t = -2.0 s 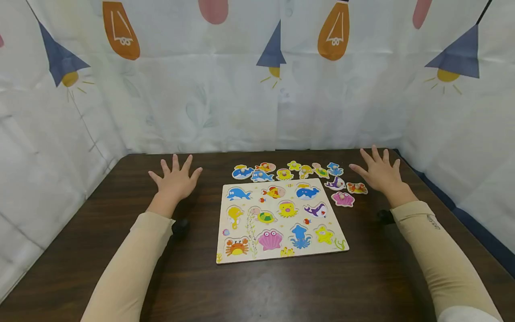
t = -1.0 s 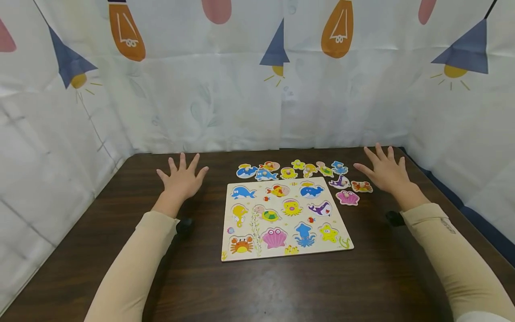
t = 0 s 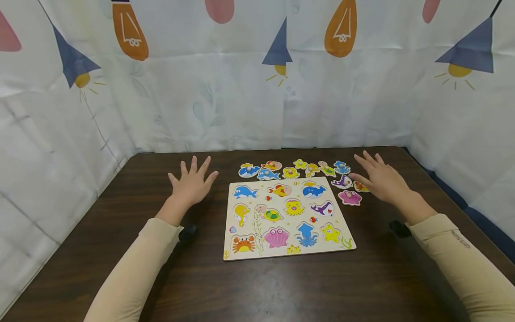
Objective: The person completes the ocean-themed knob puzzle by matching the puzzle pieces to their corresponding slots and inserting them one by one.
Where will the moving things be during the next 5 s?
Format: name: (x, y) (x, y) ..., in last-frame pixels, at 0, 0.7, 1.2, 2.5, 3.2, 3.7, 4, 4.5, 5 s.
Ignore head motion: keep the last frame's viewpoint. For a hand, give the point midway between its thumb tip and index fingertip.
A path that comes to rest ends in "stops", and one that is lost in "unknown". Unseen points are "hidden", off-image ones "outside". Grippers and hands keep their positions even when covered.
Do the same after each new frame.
pink shell puzzle piece: (350, 198) (350, 198) (350, 198) (349, 199) (349, 198) (349, 198) (344, 196) (332, 201) (314, 205)
left hand: (202, 164) (217, 168) (222, 172) unknown
right hand: (347, 166) (340, 176) (340, 181) (342, 196) (343, 198) (342, 199) (339, 198) (326, 203) (308, 207)

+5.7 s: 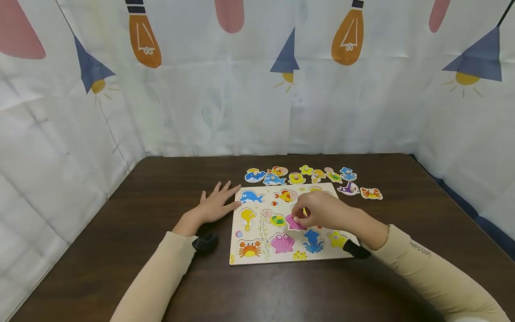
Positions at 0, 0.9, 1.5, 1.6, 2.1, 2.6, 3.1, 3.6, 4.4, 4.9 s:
pink shell puzzle piece: (295, 223) (284, 236) (283, 243) stops
right hand: (289, 225) (276, 238) (273, 244) (272, 245) (272, 245) (272, 245) (273, 244) (272, 243) (271, 244) (277, 237)

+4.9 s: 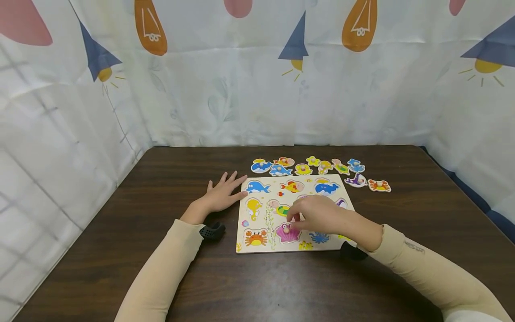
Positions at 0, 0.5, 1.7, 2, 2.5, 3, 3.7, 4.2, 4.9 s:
orange crab puzzle piece: (379, 186) (379, 186) (379, 186) (379, 187) (379, 187) (378, 186) (379, 183) (371, 184) (341, 187)
right hand: (282, 229) (312, 196) (363, 178) (369, 182) (371, 185) (373, 187) (374, 185) (364, 184) (334, 190)

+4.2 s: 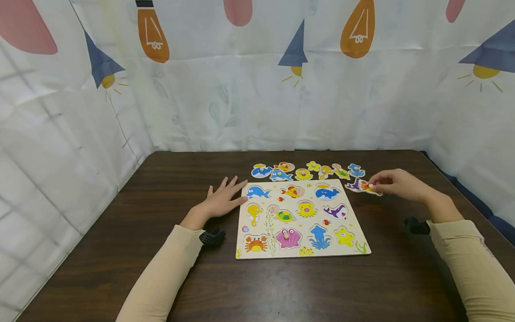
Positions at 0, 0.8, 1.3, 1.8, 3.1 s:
orange crab puzzle piece: (371, 188) (341, 191) (312, 199) (295, 204) (261, 240)
right hand: (365, 188) (334, 194) (307, 204) (288, 207) (252, 242)

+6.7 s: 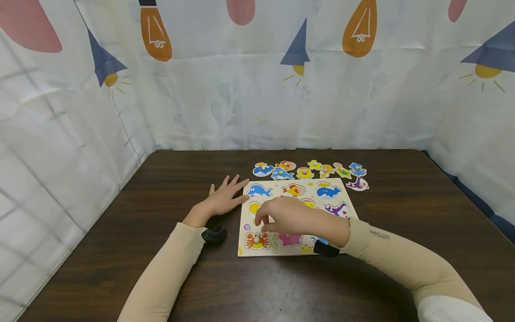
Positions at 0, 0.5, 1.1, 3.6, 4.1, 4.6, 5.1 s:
purple shark puzzle piece: (358, 184) (358, 184) (358, 184) (357, 183) (348, 189) (337, 197) (335, 208)
right hand: (251, 233) (281, 199) (329, 168) (354, 187) (345, 193) (336, 203) (333, 211)

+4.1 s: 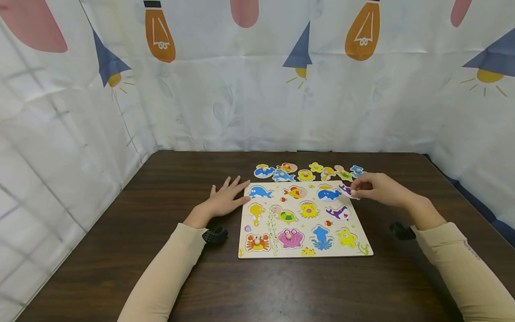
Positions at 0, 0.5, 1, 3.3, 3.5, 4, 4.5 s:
purple shark puzzle piece: (349, 191) (339, 199) (336, 210) stops
right hand: (346, 195) (338, 205) (334, 213) (335, 218) (335, 218) (337, 210) (345, 179)

